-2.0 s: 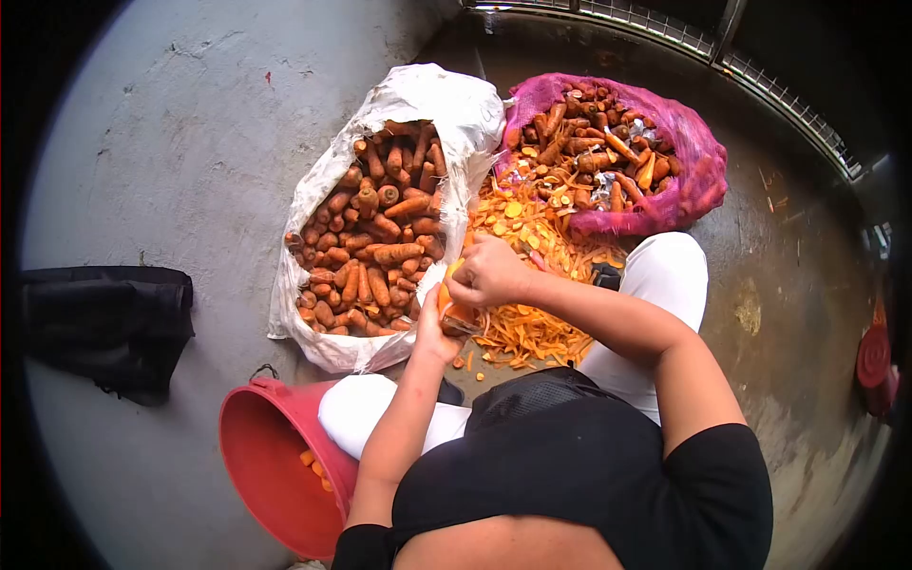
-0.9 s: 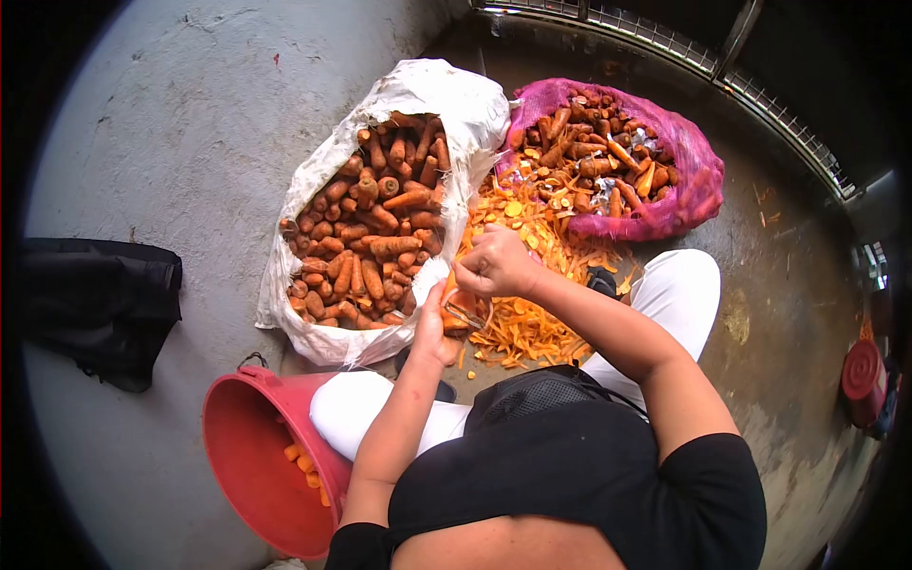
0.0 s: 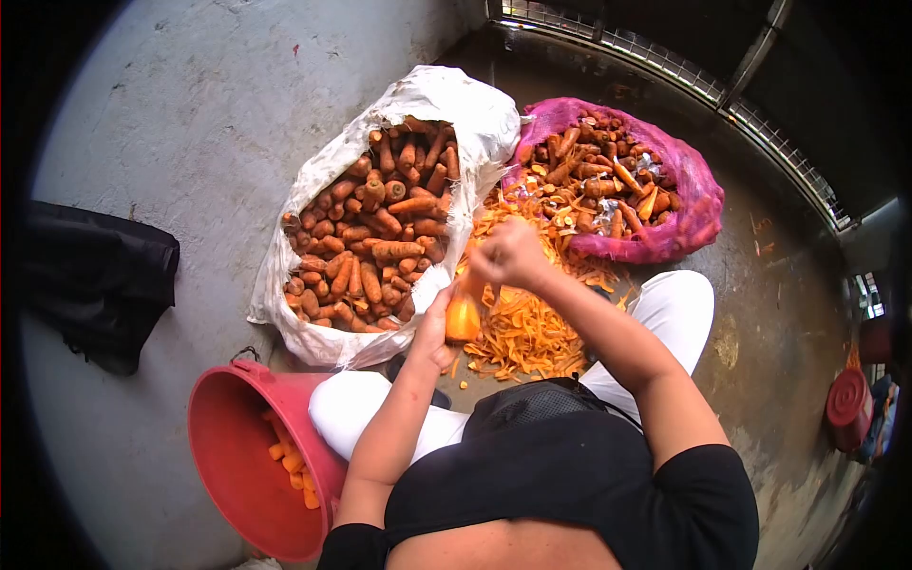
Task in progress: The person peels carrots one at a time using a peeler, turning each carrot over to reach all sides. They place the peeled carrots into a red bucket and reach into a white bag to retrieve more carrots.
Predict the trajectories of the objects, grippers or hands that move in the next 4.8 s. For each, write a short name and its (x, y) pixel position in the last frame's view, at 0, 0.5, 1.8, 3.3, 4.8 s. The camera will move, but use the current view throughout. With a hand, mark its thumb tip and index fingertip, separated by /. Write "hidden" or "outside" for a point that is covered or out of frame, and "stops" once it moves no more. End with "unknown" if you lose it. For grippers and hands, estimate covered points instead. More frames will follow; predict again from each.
large thick carrot: (462, 308) (465, 296) (475, 296) (455, 255) (433, 270)
pink Y-shaped peeler: (482, 282) (490, 281) (515, 240) hidden (531, 264)
pink-handled knife: (544, 276) (544, 276) (544, 276) (535, 266) (508, 260)
left hand: (446, 285)/(468, 283) (449, 274)/(476, 279) (459, 280)/(482, 286) (466, 256)/(468, 245) (425, 253)/(446, 265)
right hand: (474, 250)/(489, 265) (486, 246)/(497, 262) (508, 205)/(515, 224) (541, 278)/(550, 278) (516, 262)/(520, 268)

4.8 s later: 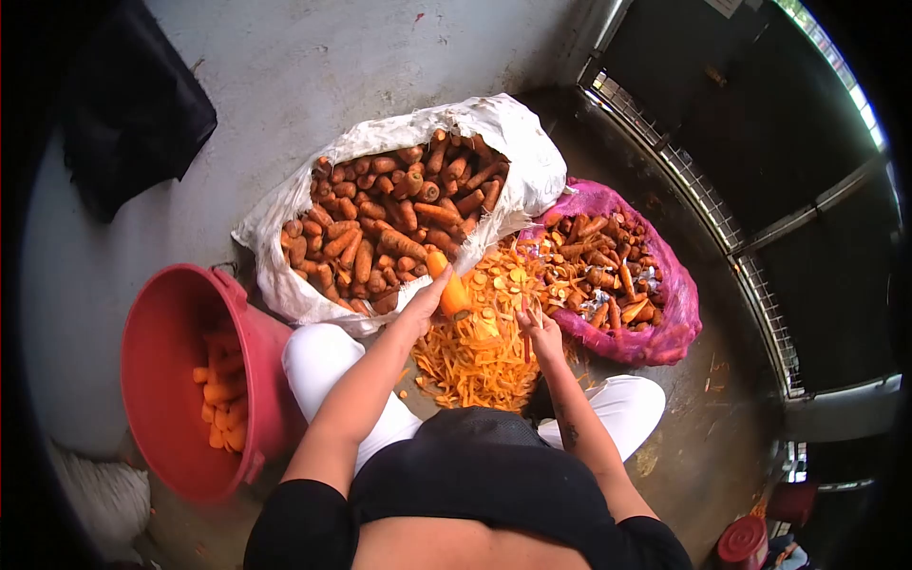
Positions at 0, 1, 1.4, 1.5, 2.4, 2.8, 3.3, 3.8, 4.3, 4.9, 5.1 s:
large thick carrot: (447, 284) (474, 302) (467, 302) (469, 301) (470, 306) (469, 309) (469, 313) (471, 312) (468, 315) stops
pink Y-shaped peeler: (530, 318) (537, 309) (515, 341) (514, 338) (509, 339) (508, 340) (505, 340) (504, 341) (510, 346) stops
pink-handled knife: (524, 308) (527, 294) (497, 321) (497, 318) (492, 319) (491, 321) (488, 319) (489, 321) stops
left hand: (452, 266)/(458, 284) (483, 328)/(470, 294) (464, 318)/(456, 293) (465, 318)/(457, 293) (462, 318)/(459, 295) (462, 323)/(456, 302) (461, 328)/(457, 302) (468, 333)/(457, 309) (471, 337)/(469, 317) (472, 340)/(470, 323) (471, 345)/(476, 334)
right hand: (519, 311)/(518, 317) (525, 301)/(517, 302) (505, 334)/(495, 338) (503, 333)/(494, 336) (498, 333)/(492, 339) (498, 334)/(490, 340) (495, 337)/(487, 339) (496, 337)/(488, 339) (496, 338)/(490, 346) stops

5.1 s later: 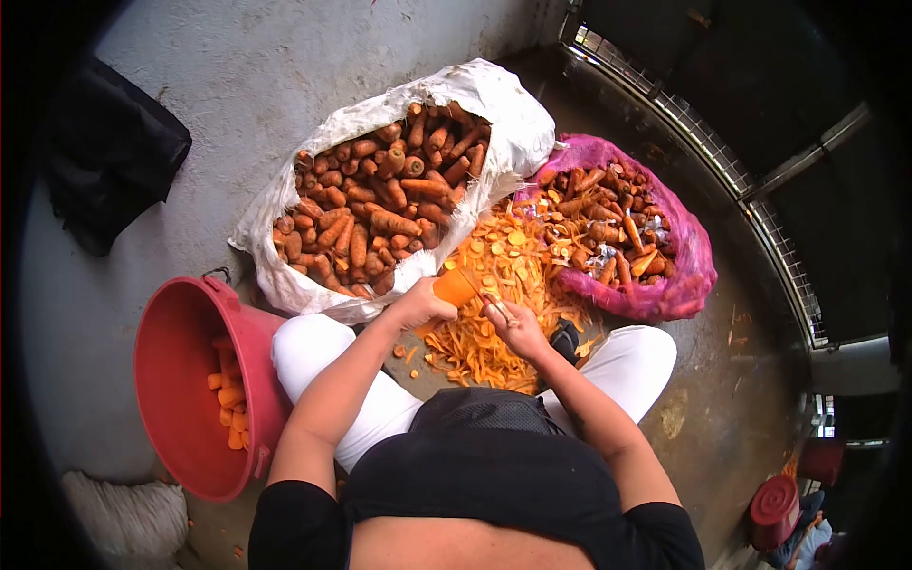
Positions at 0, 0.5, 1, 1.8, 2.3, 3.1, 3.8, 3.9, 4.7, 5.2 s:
large thick carrot: (452, 289) (447, 298) (459, 311) (459, 276) (253, 260) hidden hidden hidden hidden hidden
medium blunt carrot: hidden hidden hidden hidden hidden hidden hidden hidden (401, 245) (479, 293)
pink Y-shaped peeler: (504, 311) (509, 304) (514, 288) (534, 275) (527, 266) (518, 264) (516, 269) (515, 270) (522, 267) (504, 255)
pink-handled knife: (479, 295) (480, 290) (496, 278) (514, 269) (504, 263) (500, 258) (497, 265) (497, 265) (510, 265) (480, 243)
left hand: (455, 315)/(461, 303) (442, 313)/(461, 311) (441, 333)/(465, 331) (460, 294)/(449, 261) (231, 257)/(256, 243) (334, 188)/(339, 192) (379, 244)/(364, 239) (386, 250)/(377, 247) (402, 241)/(394, 254) (482, 313)/(480, 297)
right hand: (486, 306)/(483, 313) (488, 305)/(484, 299) (505, 288)/(505, 286) (519, 274)/(518, 294) (513, 267)/(514, 287) (504, 263)/(506, 282) (503, 269)/(510, 282) (506, 271)/(512, 282) (511, 265)/(516, 278) (492, 250)/(480, 263)

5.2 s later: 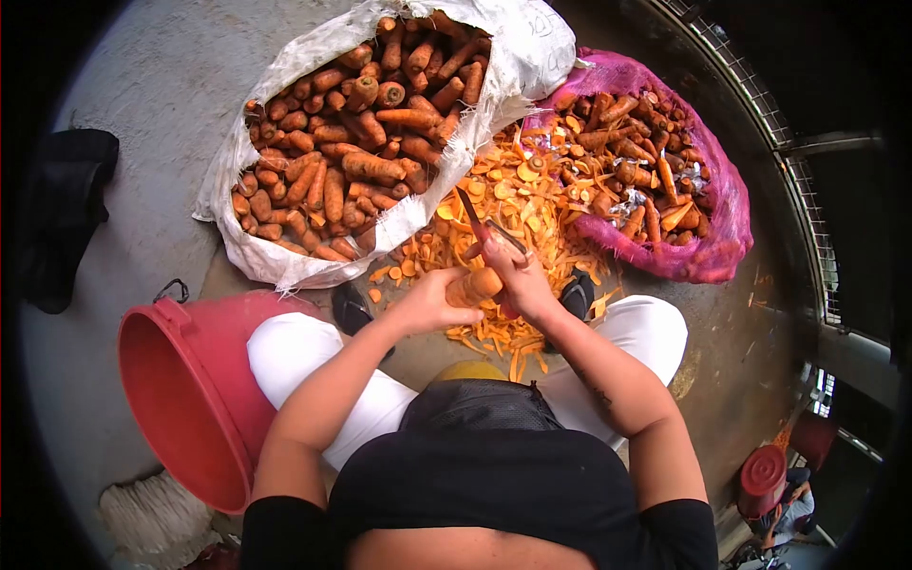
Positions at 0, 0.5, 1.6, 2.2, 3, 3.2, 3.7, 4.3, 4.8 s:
medium blunt carrot: (475, 286) (437, 230) (440, 232) (389, 212) (421, 240) (425, 240) (441, 272) (452, 294) (453, 311)
pink Y-shaped peeler: (509, 242) (508, 251) (500, 250) (502, 234) (517, 185) (502, 197) (480, 282) (466, 310) (465, 324)
pink-handled knife: (475, 221) (483, 233) (477, 238) (491, 237) (519, 240) stops
left hand: (478, 319)/(476, 288) (440, 246)/(430, 228) (445, 249)/(433, 233) (389, 185)/(401, 208) (414, 208)/(432, 221) (416, 206)/(435, 220) (431, 238)/(459, 242) (446, 250)/(469, 264) (446, 264)/(472, 285)
right hand: (490, 239)/(475, 250) (487, 250)/(484, 247) (487, 253)/(483, 260) (506, 241)/(513, 242) (536, 188)/(529, 176) (519, 193)/(513, 182) (486, 234)/(508, 255) (465, 256)/(494, 276) (462, 264)/(489, 283)

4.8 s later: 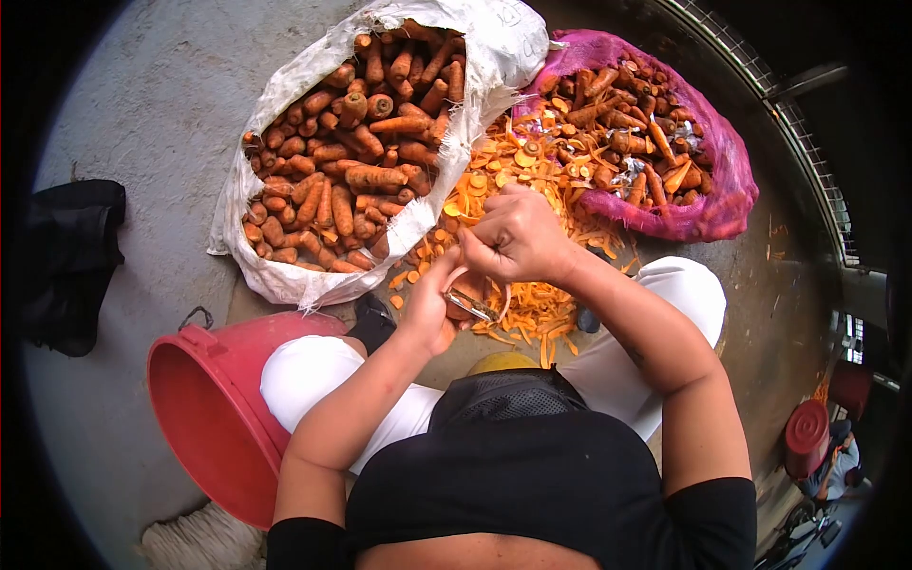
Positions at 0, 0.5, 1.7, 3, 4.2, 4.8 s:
pink Y-shaped peeler: (477, 296) (492, 239) (472, 304) (470, 297) (467, 294) (471, 303)
left hand: (453, 246)/(481, 262) (457, 277)/(490, 292) (441, 260)/(473, 265) (439, 255)/(468, 261) (432, 250)/(470, 261) (443, 256)/(482, 272)
right hand: (466, 238)/(495, 254) (498, 193)/(517, 211) (460, 246)/(494, 262) (464, 242)/(495, 259) (457, 239)/(483, 254) (461, 244)/(491, 260)

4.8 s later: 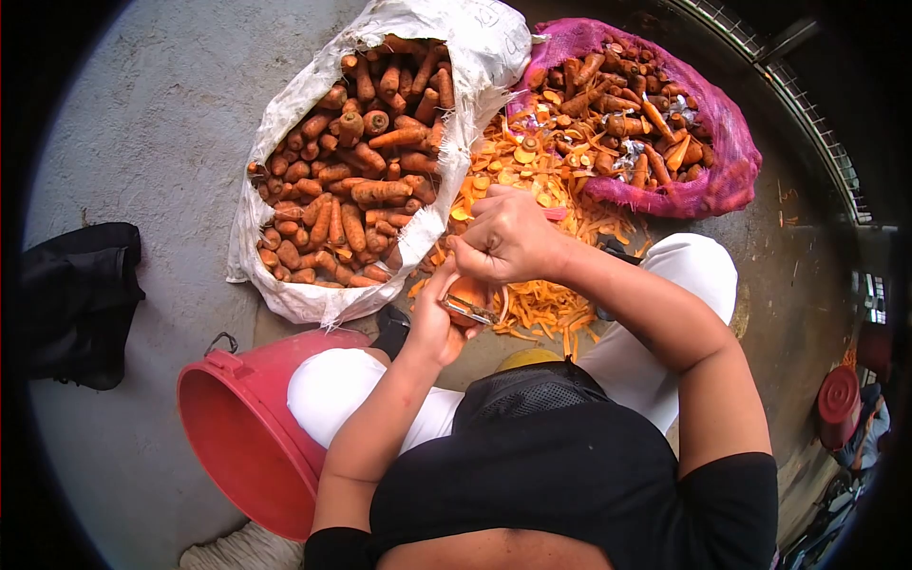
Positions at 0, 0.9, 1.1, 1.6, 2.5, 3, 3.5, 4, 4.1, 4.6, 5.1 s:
medium blunt carrot: (465, 296) (459, 278) (459, 280) (471, 289) (457, 283) (477, 282) (459, 272) (466, 283) (465, 287) (464, 277) (468, 285)
pink Y-shaped peeler: (475, 301) (480, 248) (472, 282) (487, 244) (468, 287) (499, 213) (475, 251) (476, 287) (477, 293) (505, 199) (477, 289)
left hand: (446, 259)/(485, 271) (443, 250)/(474, 259) (442, 250)/(470, 251) (451, 260)/(482, 269) (438, 253)/(466, 252) (457, 262)/(492, 271) (439, 250)/(468, 253) (443, 254)/(471, 250) (446, 256)/(474, 254) (441, 253)/(486, 255) (452, 254)/(481, 257)
right hand: (459, 245)/(490, 257) (473, 194)/(496, 211) (460, 231)/(489, 243) (480, 193)/(502, 210) (458, 236)/(489, 248) (491, 175)/(511, 192) (471, 201)/(488, 216) (464, 235)/(491, 249) (464, 242)/(490, 253) (508, 153)/(528, 175) (467, 239)/(494, 252)

